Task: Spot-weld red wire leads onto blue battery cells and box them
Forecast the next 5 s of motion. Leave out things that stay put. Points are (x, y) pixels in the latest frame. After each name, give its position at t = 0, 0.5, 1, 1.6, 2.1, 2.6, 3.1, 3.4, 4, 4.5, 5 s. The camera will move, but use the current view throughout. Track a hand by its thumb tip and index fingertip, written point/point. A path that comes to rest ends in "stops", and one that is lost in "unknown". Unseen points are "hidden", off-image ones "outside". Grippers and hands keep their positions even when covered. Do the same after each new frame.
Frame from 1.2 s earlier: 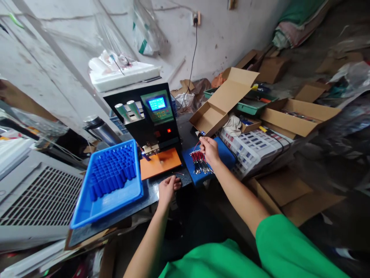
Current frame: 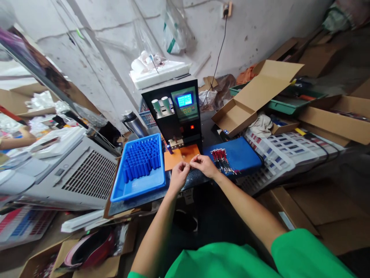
blue battery cell: (170, 150) (161, 158) (175, 153) (178, 154) (177, 154) (177, 155) (177, 155) (177, 156) (178, 154) (181, 153) (181, 154)
red and black wire lead: (188, 164) (192, 158) (188, 152) (183, 149) (181, 149) (182, 149) (182, 149) (181, 149) (184, 150) stops
left hand: (192, 163)/(188, 168) (168, 154)/(164, 152) (180, 153)/(180, 153) (184, 154)/(182, 152) (182, 154)/(183, 152) (182, 154)/(182, 152) (182, 154)/(182, 153) (182, 154)/(182, 152) (183, 154)/(183, 153) (179, 161)/(179, 159) (182, 163)/(183, 164)
right hand: (190, 163)/(191, 164) (192, 155)/(194, 157) (190, 149)/(192, 151) (181, 147)/(181, 149) (179, 148)/(180, 149) (179, 148)/(179, 149) (179, 148)/(180, 149) (180, 148)/(180, 149) (182, 150)/(188, 154) (184, 150)/(188, 153) (184, 153)/(187, 155)

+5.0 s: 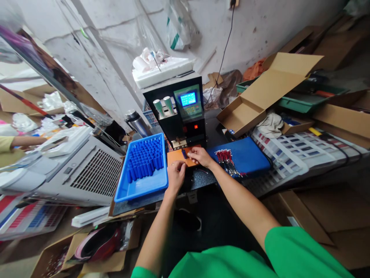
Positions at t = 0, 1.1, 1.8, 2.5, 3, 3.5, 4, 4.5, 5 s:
left hand: (185, 163)/(186, 165) (189, 161)/(187, 152) (187, 154)/(186, 154) stops

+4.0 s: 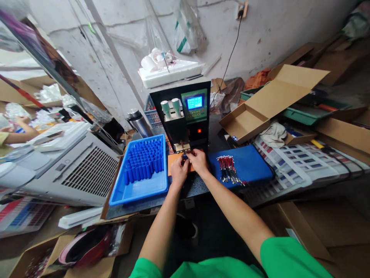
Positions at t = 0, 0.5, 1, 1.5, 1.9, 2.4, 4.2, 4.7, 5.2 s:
blue battery cell: (184, 158) (184, 159) (184, 159) (184, 158) (187, 160) (223, 126) hidden hidden hidden
red and black wire lead: (188, 153) (188, 153) (188, 153) (188, 155) (190, 158) (225, 123) hidden hidden hidden
right hand: (186, 152)/(189, 156) (187, 152)/(189, 157) (186, 152)/(188, 156) (188, 157)/(189, 158) (188, 159)/(189, 157) (220, 125)/(220, 123) unknown

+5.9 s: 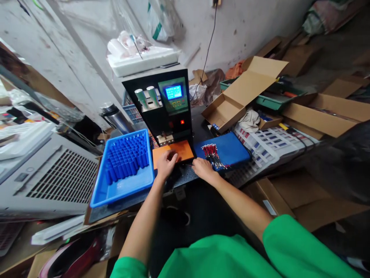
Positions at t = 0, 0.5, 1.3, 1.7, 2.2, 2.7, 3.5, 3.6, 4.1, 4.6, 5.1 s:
red and black wire lead: (194, 164) (192, 167) (184, 166) (181, 163) (180, 166) (177, 167) (176, 159) stops
left hand: (177, 154)/(175, 151) (174, 155)/(174, 153) (179, 164)/(179, 169) (182, 158)/(179, 164) (182, 170)/(181, 171) (179, 168)/(177, 171) (133, 175)/(121, 174) (134, 173)/(122, 173) (135, 173)/(116, 176) (136, 173)/(118, 176) (136, 173)/(120, 175)
right hand: (194, 165)/(194, 166) (194, 168)/(193, 170) (188, 167)/(188, 168) (180, 169)/(186, 171) (178, 163)/(181, 166) (178, 164)/(180, 167) (178, 157)/(179, 159) stops

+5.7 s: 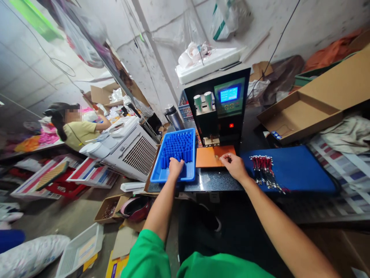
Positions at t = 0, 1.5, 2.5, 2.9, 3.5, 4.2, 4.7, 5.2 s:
red and black wire lead: (219, 158) (219, 155) (219, 154) (218, 154) (219, 154) (219, 150) (217, 144) (215, 143)
bunch of blue battery cells: (175, 160) (199, 143) stops
left hand: (182, 161)/(176, 159) (205, 143)/(202, 138) (206, 141)/(201, 137) (207, 142)/(200, 136) (202, 148)/(198, 148) (215, 150)/(215, 148) stops
right hand: (221, 157)/(223, 160) (220, 154)/(221, 157) (221, 154)/(221, 157) (221, 154)/(221, 157) (221, 154)/(222, 157) (222, 148)/(222, 150) (218, 144)/(217, 146) (215, 143)/(215, 145)

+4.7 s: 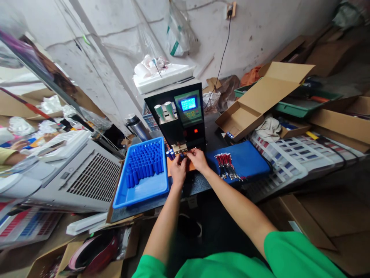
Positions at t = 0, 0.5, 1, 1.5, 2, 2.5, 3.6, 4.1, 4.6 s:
blue battery cell: (180, 159) (180, 159) (180, 159) (180, 160) (181, 159) (181, 159) (185, 158) (186, 164) (183, 158)
left hand: (186, 157)/(185, 154) (186, 158)/(185, 154) (186, 158)/(185, 155) (185, 158)/(184, 154) (186, 158)/(185, 155) (187, 158)/(186, 156) (187, 164)/(186, 165) (190, 167)/(189, 158) (187, 159)/(186, 158)
right hand: (187, 152)/(187, 154) (185, 152)/(185, 154) (184, 152)/(185, 154) (183, 152)/(185, 154) (186, 154)/(187, 155) (188, 157)/(191, 160) (189, 160)/(190, 161) (191, 154)/(193, 158) (191, 153)/(193, 156)

